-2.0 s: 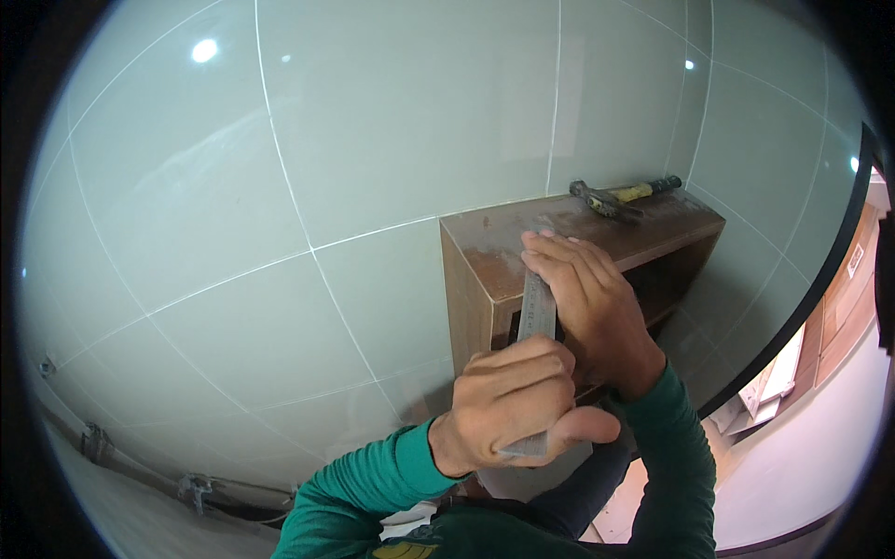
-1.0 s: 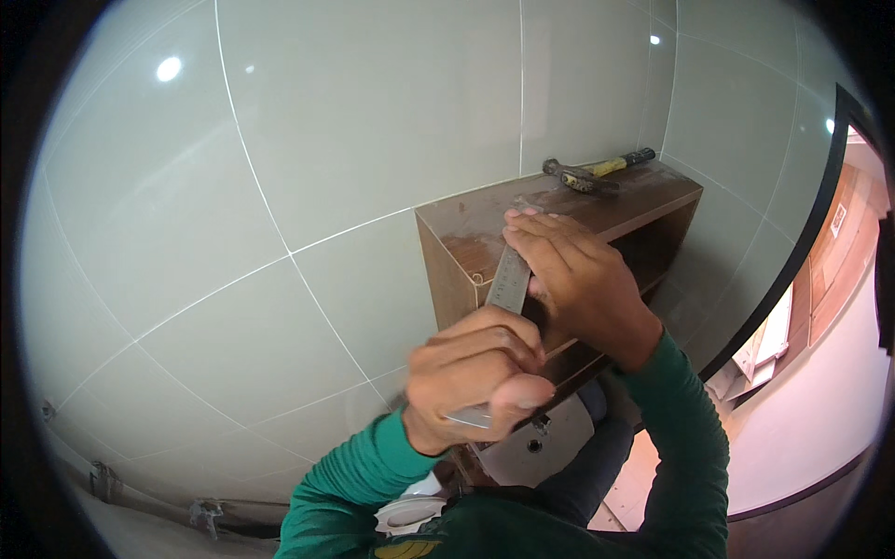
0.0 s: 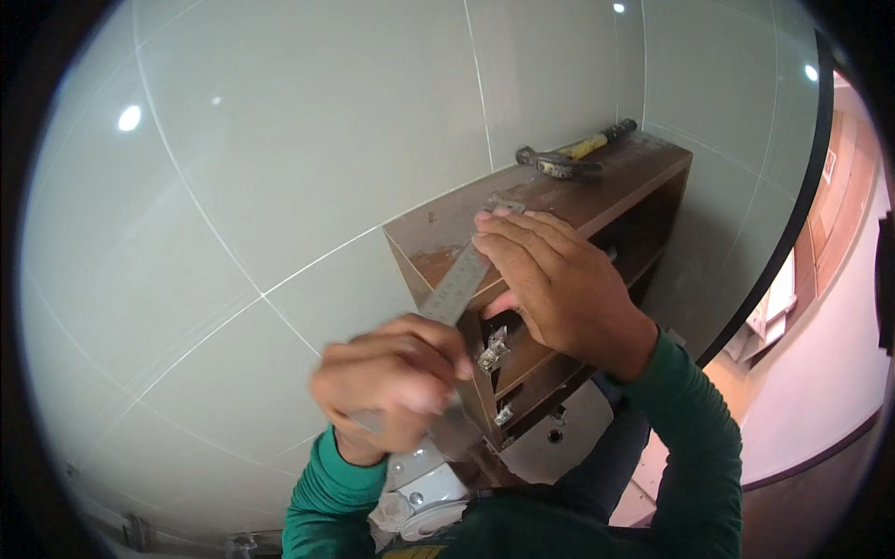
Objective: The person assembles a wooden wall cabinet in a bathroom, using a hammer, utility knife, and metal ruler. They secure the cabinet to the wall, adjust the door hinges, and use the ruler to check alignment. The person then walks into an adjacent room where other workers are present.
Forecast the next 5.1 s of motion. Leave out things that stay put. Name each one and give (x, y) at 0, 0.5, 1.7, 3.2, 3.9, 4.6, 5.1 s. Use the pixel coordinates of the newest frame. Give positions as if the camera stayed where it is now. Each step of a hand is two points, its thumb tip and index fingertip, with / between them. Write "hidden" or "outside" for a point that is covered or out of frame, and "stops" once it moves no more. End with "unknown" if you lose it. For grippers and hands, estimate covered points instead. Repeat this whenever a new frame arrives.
steel ruler: (450, 296) (470, 230) (755, 350) (768, 371) (723, 399) (721, 416) (537, 421)
right hand: (503, 289)/(491, 231) (521, 234)/(504, 167) (729, 398)/(703, 388) (743, 412)/(740, 394) (704, 430)/(702, 418) (694, 413)/(695, 400) (619, 455)/(648, 341)

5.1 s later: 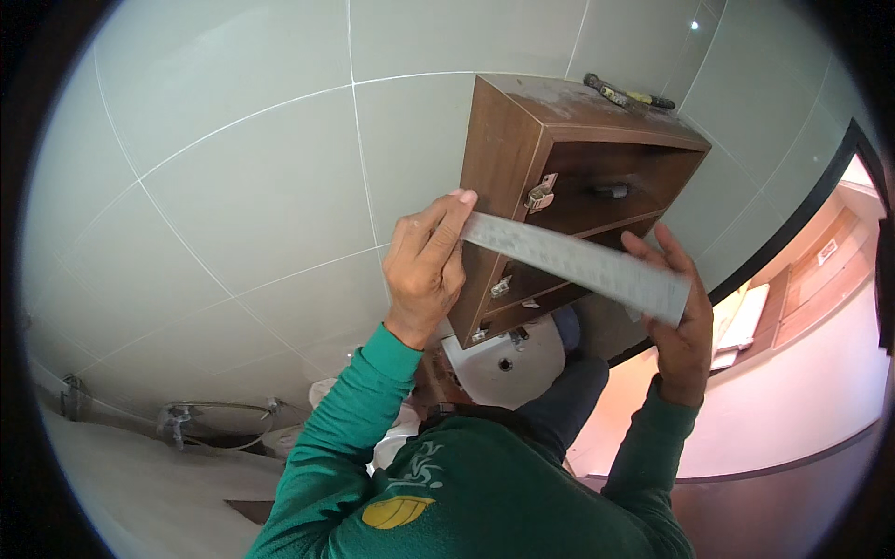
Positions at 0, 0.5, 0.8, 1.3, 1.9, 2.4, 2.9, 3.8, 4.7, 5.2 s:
steel ruler: (566, 259) (543, 239) (563, 211) (477, 254) (546, 238) (558, 179) (552, 170) (543, 135) (547, 149) (537, 167)
left hand: (448, 231)/(473, 193) (486, 232)/(466, 182) (518, 236)/(473, 174) (494, 223)/(430, 173) (544, 256)/(486, 187) (540, 211)/(488, 139) (530, 216)/(485, 129) (528, 218)/(495, 130) (523, 225)/(487, 137) (521, 226)/(487, 144)
right hand: (626, 311)/(660, 223) (620, 259)/(590, 235) (628, 244)/(602, 215) (501, 340)/(491, 312) (595, 258)/(578, 240) (607, 165)/(587, 164) (622, 152)/(578, 156) (602, 99)/(573, 117) (611, 110)/(580, 120) (611, 140)/(572, 158)

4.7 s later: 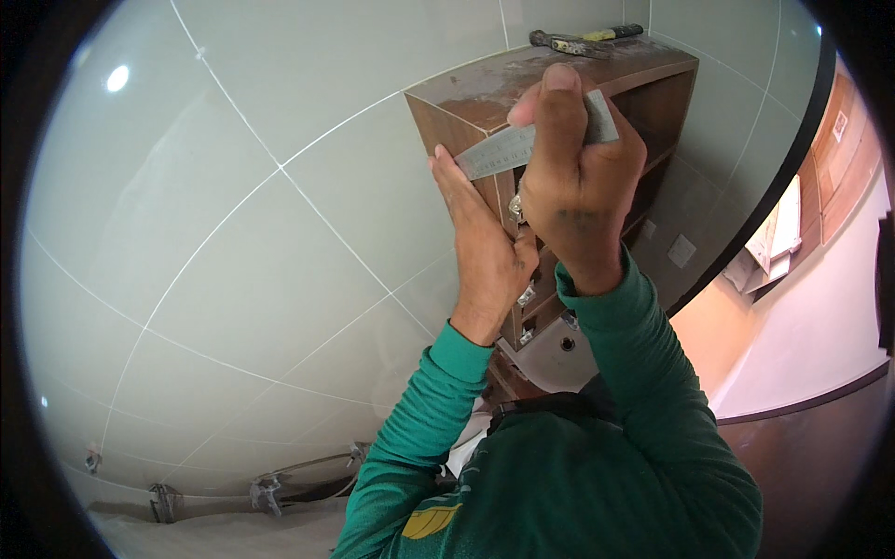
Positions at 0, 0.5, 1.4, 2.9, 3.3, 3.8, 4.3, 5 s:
steel ruler: (503, 150) (503, 173) (750, 296) (526, 49) (521, 53) (507, 66) (505, 73) (505, 73)
black and yellow utility knife: (611, 148) (611, 148) (611, 148) (611, 148) (611, 148) (611, 148) (611, 148) (658, 215)
left hand: (520, 227)/(443, 152) (521, 226)/(448, 158) (470, 151)/(469, 127) (459, 137)/(454, 124) (468, 161)/(448, 129) (462, 156)/(438, 135) (451, 150)/(432, 142) (496, 153)/(433, 113)
right hand: (551, 80)/(521, 105) (566, 121)/(532, 156) (834, 303)/(819, 300) (592, 21)/(600, 29) (593, 40)/(591, 38) (581, 60)/(574, 52) (636, 143)/(623, 134) (660, 194)/(636, 191)

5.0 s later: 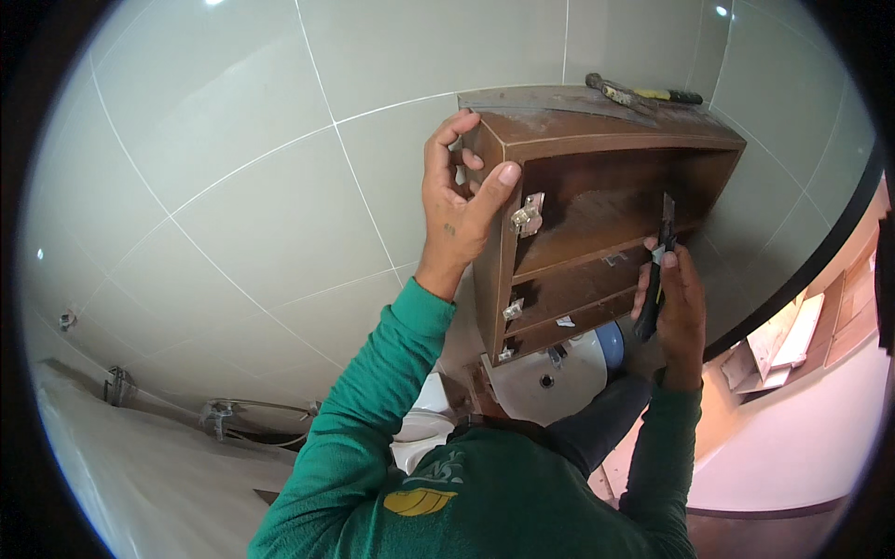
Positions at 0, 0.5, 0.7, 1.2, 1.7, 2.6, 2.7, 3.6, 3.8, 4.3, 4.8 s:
black and yellow utility knife: (656, 273) (567, 250) (563, 246) (544, 248) (558, 248) (549, 248) (549, 248) (513, 264) (546, 253) (642, 261) (600, 205)
left hand: (518, 169)/(476, 119) (534, 174)/(470, 117) (546, 178)/(474, 115) (543, 186)/(477, 120) (537, 181)/(476, 117) (535, 182)/(473, 118) (535, 183)/(473, 118) (550, 183)/(475, 121) (542, 174)/(484, 121) (505, 159)/(480, 132) (505, 139)/(495, 114)
right hand: (664, 254)/(645, 246) (561, 180)/(539, 207) (546, 172)/(526, 190) (533, 177)/(519, 185) (536, 186)/(532, 200) (526, 194)/(538, 222) (525, 194)/(538, 223) (489, 207)/(498, 194) (567, 170)/(573, 130) (616, 257)/(634, 192) (573, 220)/(587, 207)

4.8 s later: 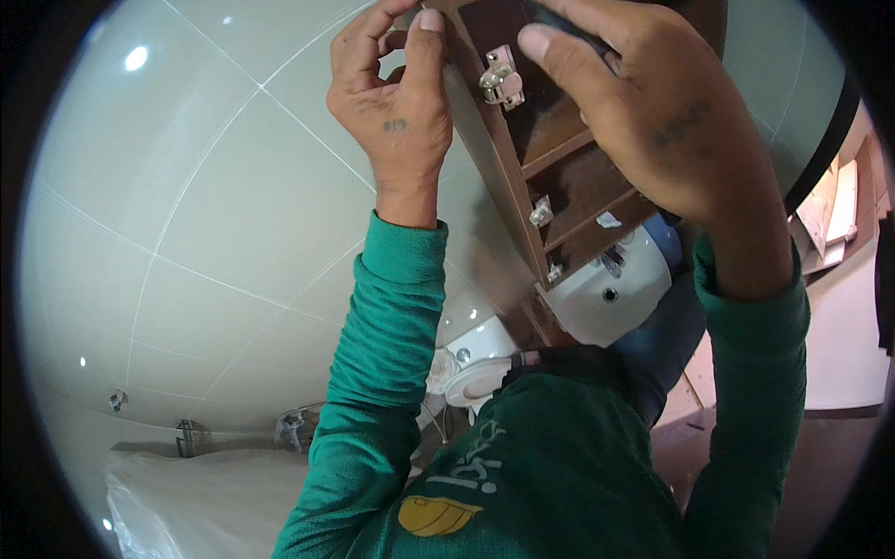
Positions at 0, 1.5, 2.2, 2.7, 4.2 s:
black and yellow utility knife: (580, 35) (576, 59) (567, 67) (683, 31) (488, 17)
left hand: (428, 7)/outside (489, 9)/(430, 14) (497, 22)/(449, 35) (484, 8)/outside (450, 27)/(435, 22)
right hand: (549, 53)/(563, 40) outside/(485, 24) (488, 46)/(467, 23) outside (499, 31)/outside

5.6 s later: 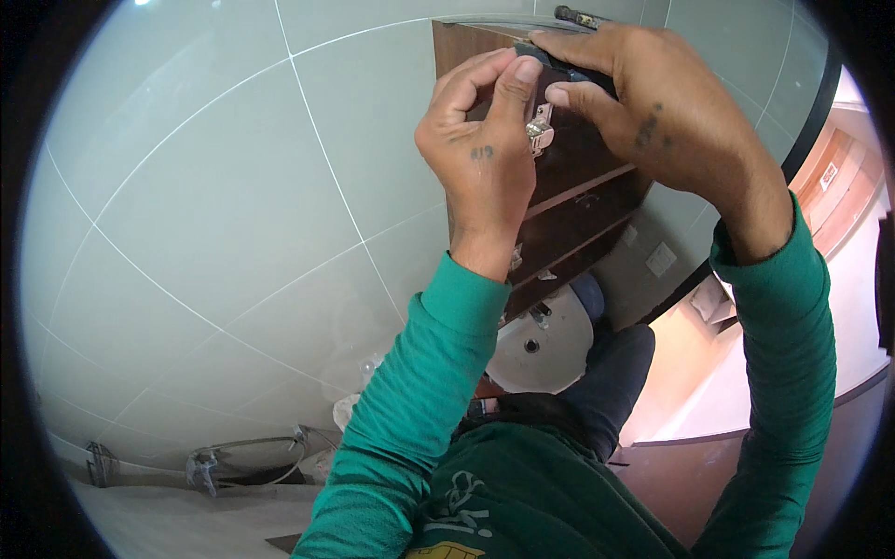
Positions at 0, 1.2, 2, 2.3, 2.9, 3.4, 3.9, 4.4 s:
black and yellow utility knife: (587, 78) (699, 50) (707, 138) (661, 191) (571, 136) (600, 128) (600, 128) hidden
claw hammer with yellow and black handle: (590, 21) (590, 21) (590, 21) (590, 21) (590, 21) (592, 37) outside (596, 138)
left hand: (522, 66)/(517, 63) (529, 64)/(512, 41) (519, 54)/(499, 42) (503, 54)/(496, 51) (501, 90)/(480, 56) (507, 90)/(476, 55) (518, 79)/(498, 45) (502, 48)/(494, 24)
right hand: (559, 90)/(528, 43) (654, 45)/(658, 35) (669, 134)/(655, 89) (634, 192)/(620, 162) (563, 160)/(540, 137) (606, 38)/(598, 31) outside/(671, 1) (589, 159)/(568, 163)

